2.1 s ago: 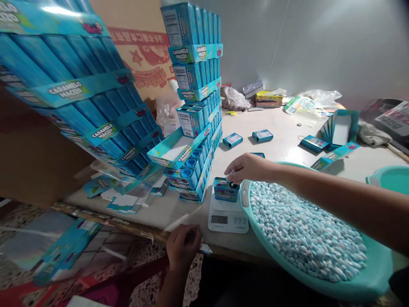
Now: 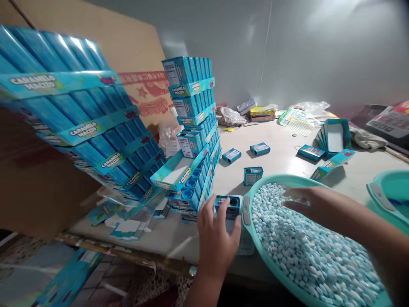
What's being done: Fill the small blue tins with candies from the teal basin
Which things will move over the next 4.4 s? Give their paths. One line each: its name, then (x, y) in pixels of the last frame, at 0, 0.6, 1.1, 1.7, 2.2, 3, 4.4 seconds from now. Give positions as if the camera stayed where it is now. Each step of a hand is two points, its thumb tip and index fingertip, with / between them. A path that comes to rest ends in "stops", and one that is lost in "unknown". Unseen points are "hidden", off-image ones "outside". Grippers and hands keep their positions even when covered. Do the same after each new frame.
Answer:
small blue candy tin: (228, 206) (183, 156) (174, 143) (166, 132) (184, 141) (187, 149) (187, 149)
teal cardboard display tray: (181, 171) (181, 171) (181, 171) (181, 171) (181, 171) (182, 174) (199, 174)
left hand: (235, 219)/(229, 205) (214, 161)/(202, 146) unknown
right hand: (285, 203)/(283, 201) (278, 205)/(274, 204) (279, 202)/(275, 201) (281, 207)/(277, 198) (282, 208)/(277, 199) (284, 209)/(277, 199) (282, 212)/(275, 200)

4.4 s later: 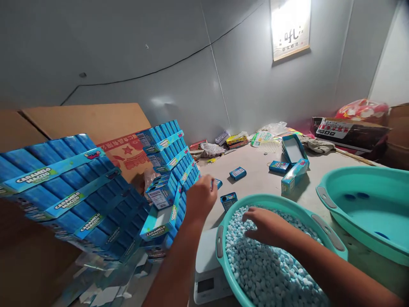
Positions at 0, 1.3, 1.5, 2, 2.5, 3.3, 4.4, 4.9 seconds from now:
small blue candy tin: (229, 201) (208, 230) (208, 231) (208, 231) (208, 231) (208, 231) (209, 231) (223, 205)
left hand: (210, 185)/(209, 183) (202, 239)/(202, 229) (184, 243)/(164, 231) (163, 226)/(151, 221) (161, 227)/(140, 219) (206, 219)/(207, 216) (213, 226)/(211, 218) (229, 211)/(221, 202)
right hand: (248, 237)/(243, 226) (249, 249)/(242, 228) (248, 247)/(241, 228) (247, 250)/(241, 229) (247, 252)/(241, 230) (252, 244)/(247, 235) (252, 252)/(245, 243) (249, 213)/(246, 210)

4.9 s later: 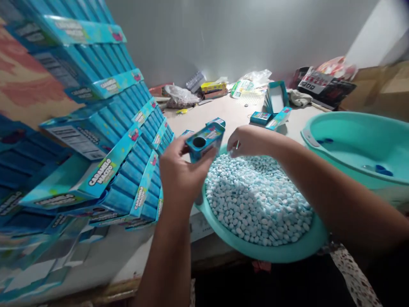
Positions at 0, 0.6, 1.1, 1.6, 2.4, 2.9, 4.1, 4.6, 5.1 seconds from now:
small blue candy tin: (206, 141) (232, 159) (231, 160) (230, 161) (231, 161) (231, 161) (224, 152) (217, 153) (210, 153)
left hand: (214, 150)/(201, 139) (239, 159)/(231, 156) (238, 158)/(227, 148) (239, 159)/(227, 148) (238, 159)/(228, 149) (239, 161)/(227, 150) (230, 153)/(217, 142) unknown
right hand: (234, 157)/(230, 154) (221, 139)/(218, 134) (221, 147)/(218, 145) (222, 149)/(220, 147) (221, 145)/(219, 143) (217, 133)/(223, 145) (235, 108)/(230, 124) (195, 133)/(199, 132) (191, 126)/(196, 128)

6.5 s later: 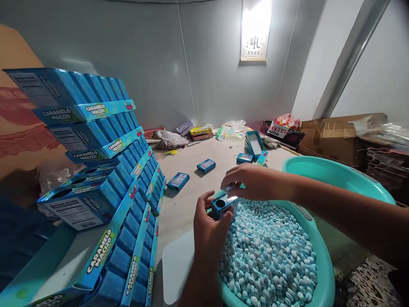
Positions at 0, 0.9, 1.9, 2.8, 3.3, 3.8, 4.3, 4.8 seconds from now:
small blue candy tin: (224, 206) (218, 204) (180, 231) (187, 242) (187, 242) (187, 231) (70, 212) (85, 222)
left hand: (230, 206)/(214, 192) (226, 202)/(209, 193) (181, 227)/(163, 220) (177, 222)/(173, 211) (184, 221)/(183, 217) (204, 223)/(189, 222) (120, 194)/(100, 174) (102, 204)/(97, 181)
right hand: (229, 194)/(223, 195) (224, 191)/(223, 194) (224, 231)/(217, 210) (229, 216)/(224, 214) (229, 212)/(225, 212) (226, 216)/(224, 217) (229, 217)/(228, 220) (227, 218)/(225, 215)

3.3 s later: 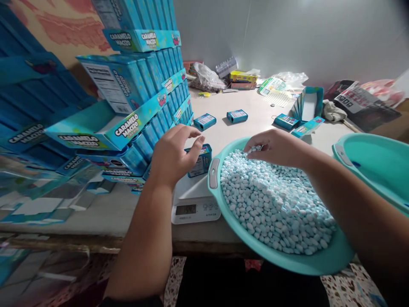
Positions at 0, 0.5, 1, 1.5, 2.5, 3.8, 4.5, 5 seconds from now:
small blue candy tin: (199, 160) (202, 156) (72, 8) (112, 91) hidden (99, 95) stops
small blue candy tin: (204, 122) (204, 122) (204, 122) (204, 122) (206, 118) (233, 139) (248, 160) (247, 160)
left hand: (203, 139)/(202, 137) (220, 155)/(206, 151) (132, 22)/outside (126, 75)/(125, 57) (210, 125)/(204, 115) (247, 127)/(224, 112) (150, 90)/(137, 58) (141, 95)/(145, 57)
right hand: (249, 155)/(245, 154) (244, 158)/(241, 159) (247, 161)/(244, 163) (243, 162)/(242, 160) (237, 178)/(244, 171) (243, 174)/(233, 146) (245, 143)/(243, 143) (245, 142)/(242, 144)

